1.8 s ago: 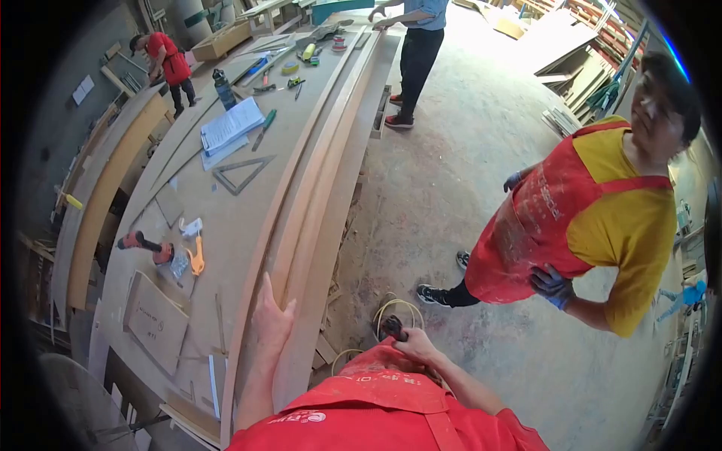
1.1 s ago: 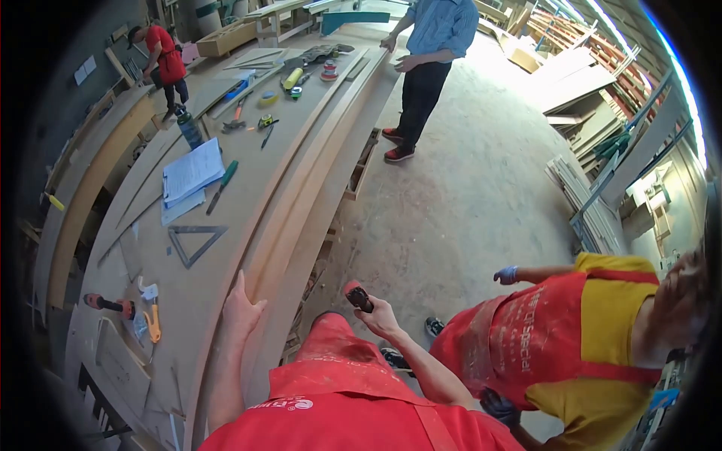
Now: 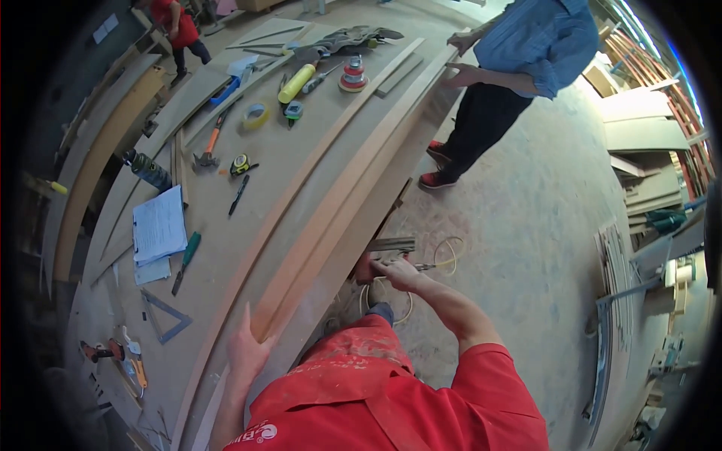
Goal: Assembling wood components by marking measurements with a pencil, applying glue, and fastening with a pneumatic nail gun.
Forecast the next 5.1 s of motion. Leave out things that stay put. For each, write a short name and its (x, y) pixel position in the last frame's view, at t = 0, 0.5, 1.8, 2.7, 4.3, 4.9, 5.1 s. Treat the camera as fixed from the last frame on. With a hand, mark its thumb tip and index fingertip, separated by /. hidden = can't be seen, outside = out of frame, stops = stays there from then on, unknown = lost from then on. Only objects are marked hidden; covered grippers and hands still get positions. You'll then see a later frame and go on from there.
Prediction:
red pneumatic nail gun: (370, 263) (373, 252) (386, 250) stops
long wide wooden panel assembly: (344, 197) (386, 152) (272, 417) (274, 367) hidden hidden hidden
left hand: (274, 340)/(245, 303) (333, 249)/(305, 219) (299, 423)/(288, 415) outside unknown
right hand: (387, 277)/(373, 261) (392, 231)/(378, 224) (284, 324)/(279, 308) (218, 443)/(204, 391) unknown

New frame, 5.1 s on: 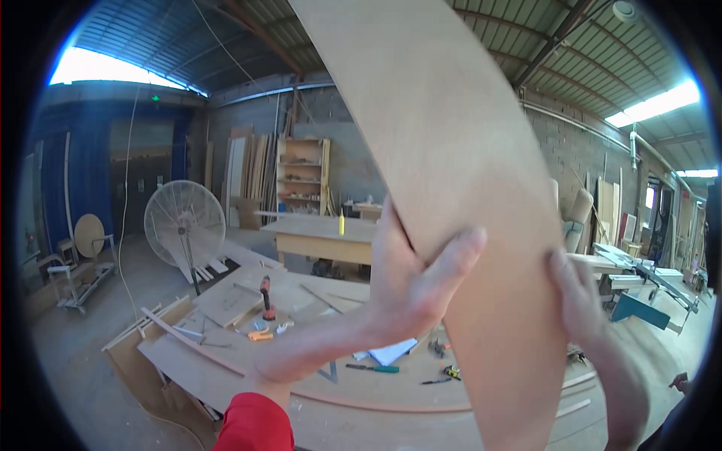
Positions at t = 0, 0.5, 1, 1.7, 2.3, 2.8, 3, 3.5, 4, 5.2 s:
long wide wooden panel assembly: (479, 203) (491, 336) (438, 387) (489, 406) (501, 407) (505, 402) (511, 396) (516, 397) (519, 398) (519, 404)
left hand: (481, 235)/(449, 180) (483, 256)/(475, 219) (364, 346)/(371, 328) (466, 414)/(470, 404) (493, 404)/(495, 399) (487, 402)/(490, 397) stops
right hand: (553, 249)/(528, 253) (553, 291)/(530, 272) (548, 291)/(526, 282) (518, 407)/(497, 398) (519, 413)/(498, 407) (517, 405)/(501, 415) (545, 385)/(542, 394) (561, 371)/(562, 372) stops

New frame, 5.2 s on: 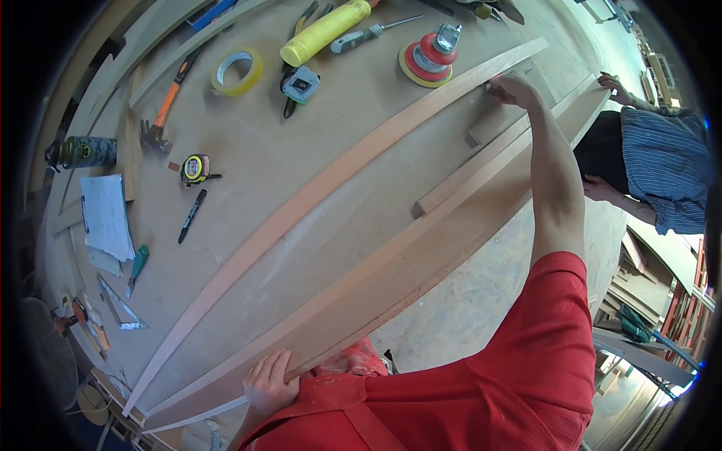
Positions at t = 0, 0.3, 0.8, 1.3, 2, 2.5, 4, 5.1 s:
long wide wooden panel assembly: (384, 282) (175, 419) stops
long narrow wooden strip: (299, 206) (299, 206) (324, 175) (149, 381) stops
short flat plywood piece: (494, 121) (494, 121) (494, 121) hidden hidden outside (183, 441) (185, 446)
red carpenter pencil: hidden hidden hidden hidden hidden outside (157, 439) (155, 443)
left hand: (288, 372)/(286, 353) (259, 326)/(234, 280) (242, 267)/(241, 229) (241, 377)/(230, 357) outside outside (163, 442)/(164, 440) (161, 445)/(162, 442)
right hand: (486, 78)/(486, 82) (485, 82)/(488, 79) (489, 74)/(491, 74) (521, 235)/(518, 221) (249, 433)/(233, 424) outside (159, 440)/(158, 439) (157, 443)/(157, 443)

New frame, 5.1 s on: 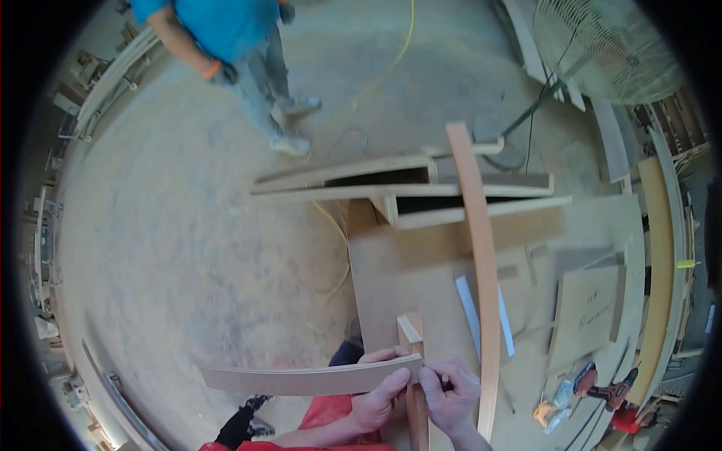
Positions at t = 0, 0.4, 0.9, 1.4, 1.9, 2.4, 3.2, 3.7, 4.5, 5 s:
short flat plywood piece: (310, 379) (293, 402) outside outside (308, 435) (347, 365) (365, 345) (368, 340) (365, 337) (362, 331)
red carpenter pencil: (440, 378) (445, 403) outside outside outside (443, 367) (436, 354) (434, 351) (442, 345) (438, 339)
left hand: (399, 374)/(392, 349) (397, 396)/(381, 363) outside outside (384, 426)/(370, 397) (396, 360)/(383, 334) (399, 343)/(384, 319) (402, 342)/(387, 316) (399, 332)/(382, 310) (399, 325)/(383, 304)
right hand: (423, 372)/(426, 367) (423, 396)/(426, 388) outside outside outside (438, 361)/(434, 347) (426, 348)/(429, 336) (424, 343)/(427, 331) (435, 341)/(437, 328) (429, 333)/(432, 321)

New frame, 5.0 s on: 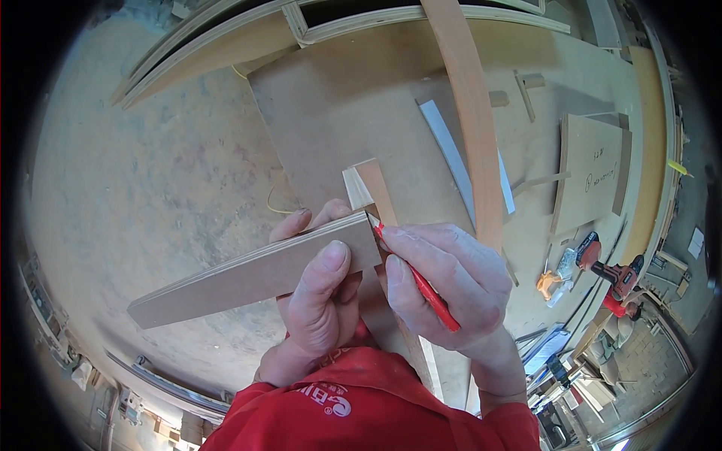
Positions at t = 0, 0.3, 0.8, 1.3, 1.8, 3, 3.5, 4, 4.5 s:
short flat plywood piece: (257, 274) (270, 292) (360, 423) (340, 417) (355, 422) outside outside (425, 450) outside
red carpenter pencil: (417, 277) (429, 307) (462, 422) (464, 412) (458, 415) (457, 449) (456, 448) (455, 447) outside
left hand: (327, 246)/(295, 202) (337, 272)/(301, 223) (416, 404)/(392, 373) (402, 402)/(374, 360) (410, 407)/(385, 373) (438, 447)/(431, 436) outside/(440, 444) (442, 446)/(437, 439) outside
right hand: (395, 260)/(396, 236) (408, 286)/(407, 269) (454, 416)/(454, 418) (455, 412)/(455, 407) (451, 414)/(450, 412) (453, 450)/(452, 448) unknown

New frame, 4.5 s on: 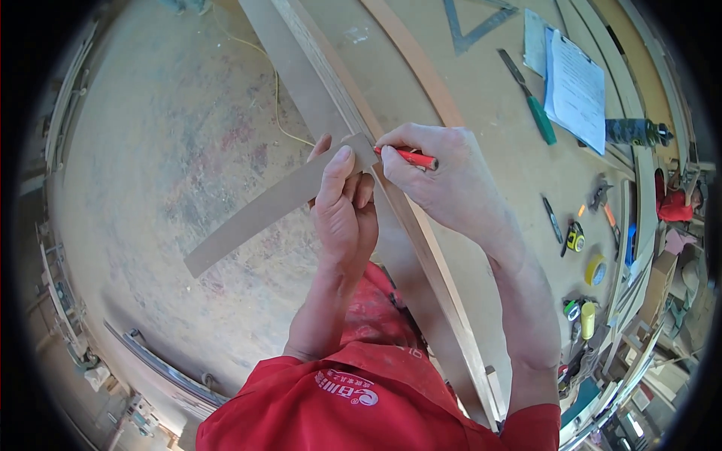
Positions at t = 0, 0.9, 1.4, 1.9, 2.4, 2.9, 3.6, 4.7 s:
short flat plywood piece: (278, 202) (372, 331) (423, 413) (417, 393) (434, 425) (432, 419) (453, 444) (461, 444)
red carpenter pencil: (407, 158) (470, 310) (499, 392) (496, 373) (498, 411) (495, 401) (500, 433) (500, 439)
left hand: (344, 154)/(328, 133) (424, 307)/(401, 271) (468, 393)/(452, 368) (462, 374)/(447, 348) (471, 412)/(459, 391) (470, 405)/(458, 384) (483, 433)/(475, 418) (483, 435)/(476, 424)
right hand: (392, 155)/(387, 147) (461, 312)/(455, 300) (498, 394)/(495, 385) (492, 377)/(489, 367) (493, 414)/(492, 407) (491, 405)/(489, 398) (497, 434)/(497, 431) (498, 437)/(498, 436)

